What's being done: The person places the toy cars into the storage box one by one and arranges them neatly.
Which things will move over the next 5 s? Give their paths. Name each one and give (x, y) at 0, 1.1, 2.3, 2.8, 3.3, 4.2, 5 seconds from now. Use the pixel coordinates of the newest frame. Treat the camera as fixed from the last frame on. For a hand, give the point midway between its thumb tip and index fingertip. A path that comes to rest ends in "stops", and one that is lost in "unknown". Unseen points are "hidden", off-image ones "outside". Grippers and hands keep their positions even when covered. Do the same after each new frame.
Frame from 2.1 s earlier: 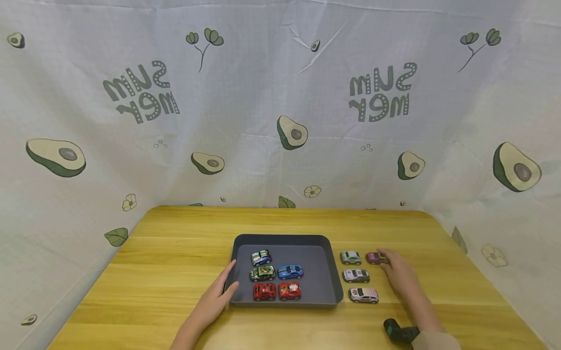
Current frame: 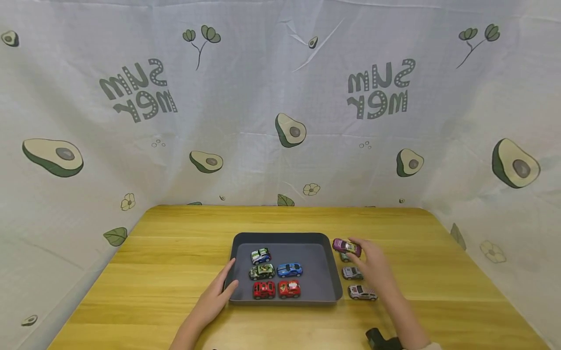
purple toy car: (346, 247) (304, 247) (288, 252) stops
right hand: (360, 249) (316, 249) (300, 253) (301, 250) (307, 247) (336, 251) (364, 267)

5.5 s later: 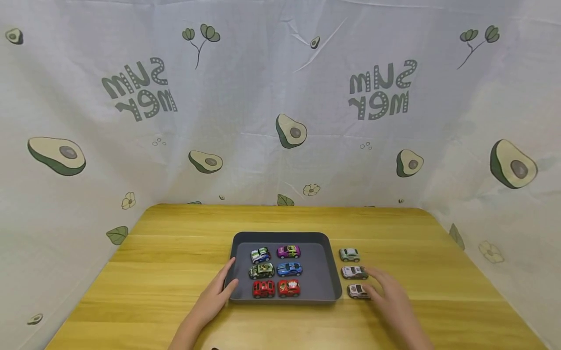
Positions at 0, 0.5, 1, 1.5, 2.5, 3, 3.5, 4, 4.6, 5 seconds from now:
white and pink toy car: (361, 291) (362, 291) (363, 290) (365, 283) (322, 277) (318, 285) stops
right hand: (375, 279) (377, 293) (379, 293) (380, 287) (335, 280) (331, 287) (331, 286) (343, 267) (362, 260) (363, 267)

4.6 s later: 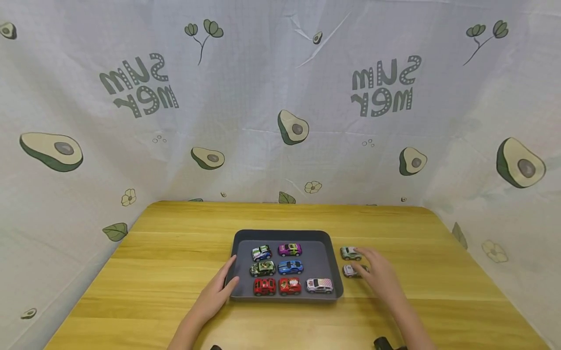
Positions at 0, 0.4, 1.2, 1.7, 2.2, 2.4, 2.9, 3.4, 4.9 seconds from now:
white and black toy car: (353, 270) (353, 270) (357, 272) (360, 262) (338, 254) (327, 257) (317, 265) stops
right hand: (364, 258) (365, 265) (368, 270) (369, 262) (348, 255) (336, 258) (325, 266) (325, 268) (360, 249)

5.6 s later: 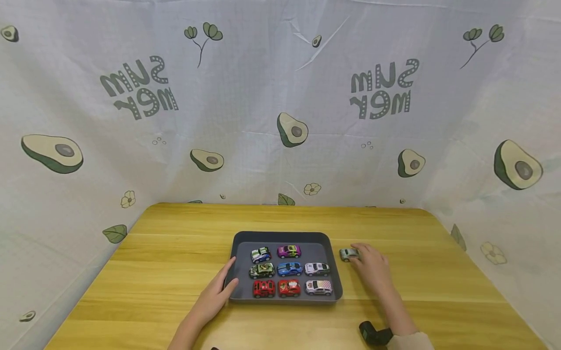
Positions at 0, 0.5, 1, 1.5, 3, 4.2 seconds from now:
pale green toy car: (349, 255) (349, 254) (349, 254) (350, 254) (321, 242) hidden
right hand: (363, 253) (363, 254) (363, 253) (363, 254) (333, 244) unknown

